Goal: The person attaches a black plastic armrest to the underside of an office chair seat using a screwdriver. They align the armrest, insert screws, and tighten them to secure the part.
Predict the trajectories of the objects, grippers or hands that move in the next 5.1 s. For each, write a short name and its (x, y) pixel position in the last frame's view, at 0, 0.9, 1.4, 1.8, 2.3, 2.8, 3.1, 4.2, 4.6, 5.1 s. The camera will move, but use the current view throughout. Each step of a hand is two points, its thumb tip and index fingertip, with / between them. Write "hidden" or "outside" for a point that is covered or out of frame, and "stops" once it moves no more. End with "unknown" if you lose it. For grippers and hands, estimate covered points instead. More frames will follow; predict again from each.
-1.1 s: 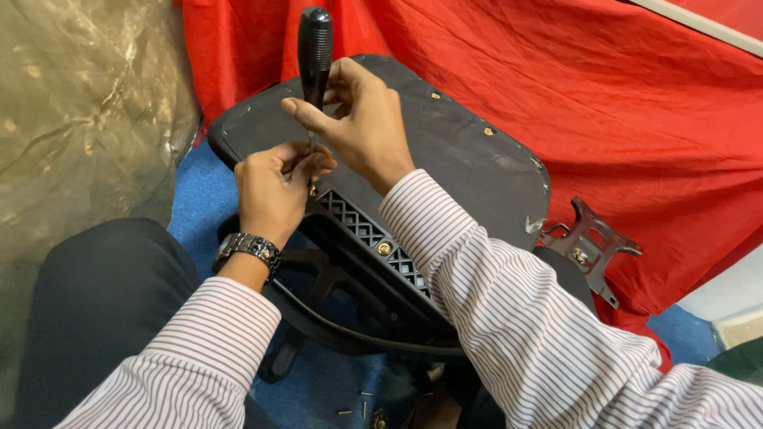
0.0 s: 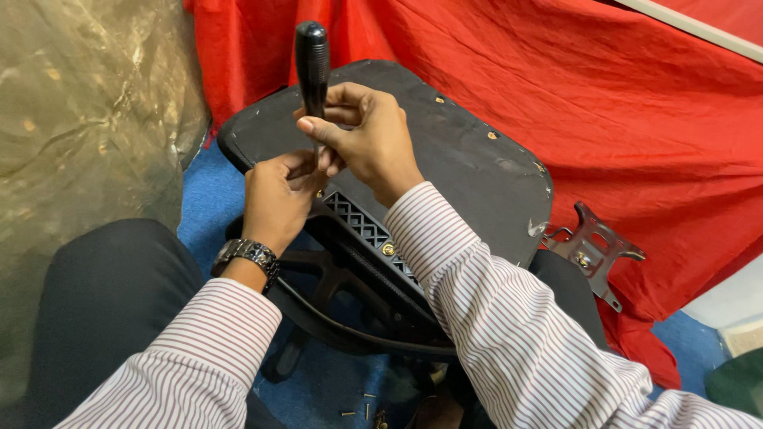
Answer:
black-handled screwdriver: (315, 95) (318, 93) (332, 93) (325, 93) (315, 97) (330, 95) (324, 91) (318, 90) (315, 88) (328, 92)
right hand: (301, 121)/(309, 109) (296, 120)/(322, 104) (305, 116)/(335, 116) (312, 114)/(309, 100) (298, 118)/(295, 97) (298, 110)/(308, 86) (305, 115)/(325, 101) (307, 116)/(318, 100) (305, 107)/(307, 92) (309, 113)/(319, 93)

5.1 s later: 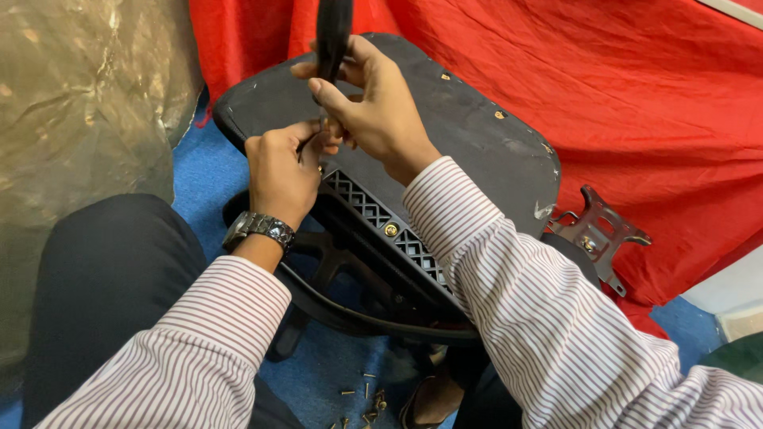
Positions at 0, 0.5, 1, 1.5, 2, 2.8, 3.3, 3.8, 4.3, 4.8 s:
black-handled screwdriver: (329, 62) (322, 63) (329, 64) (325, 65) (321, 61) (307, 64) (326, 65) (328, 64) (332, 67) (329, 61)
right hand: (309, 85)/(319, 63) (298, 86)/(327, 64) (301, 78)/(342, 73) (309, 93)/(332, 77) (305, 91)/(328, 75) (297, 98)/(325, 77) (306, 90)/(342, 83) (307, 89)/(335, 75) (298, 89)/(340, 84) (309, 74)/(332, 59)

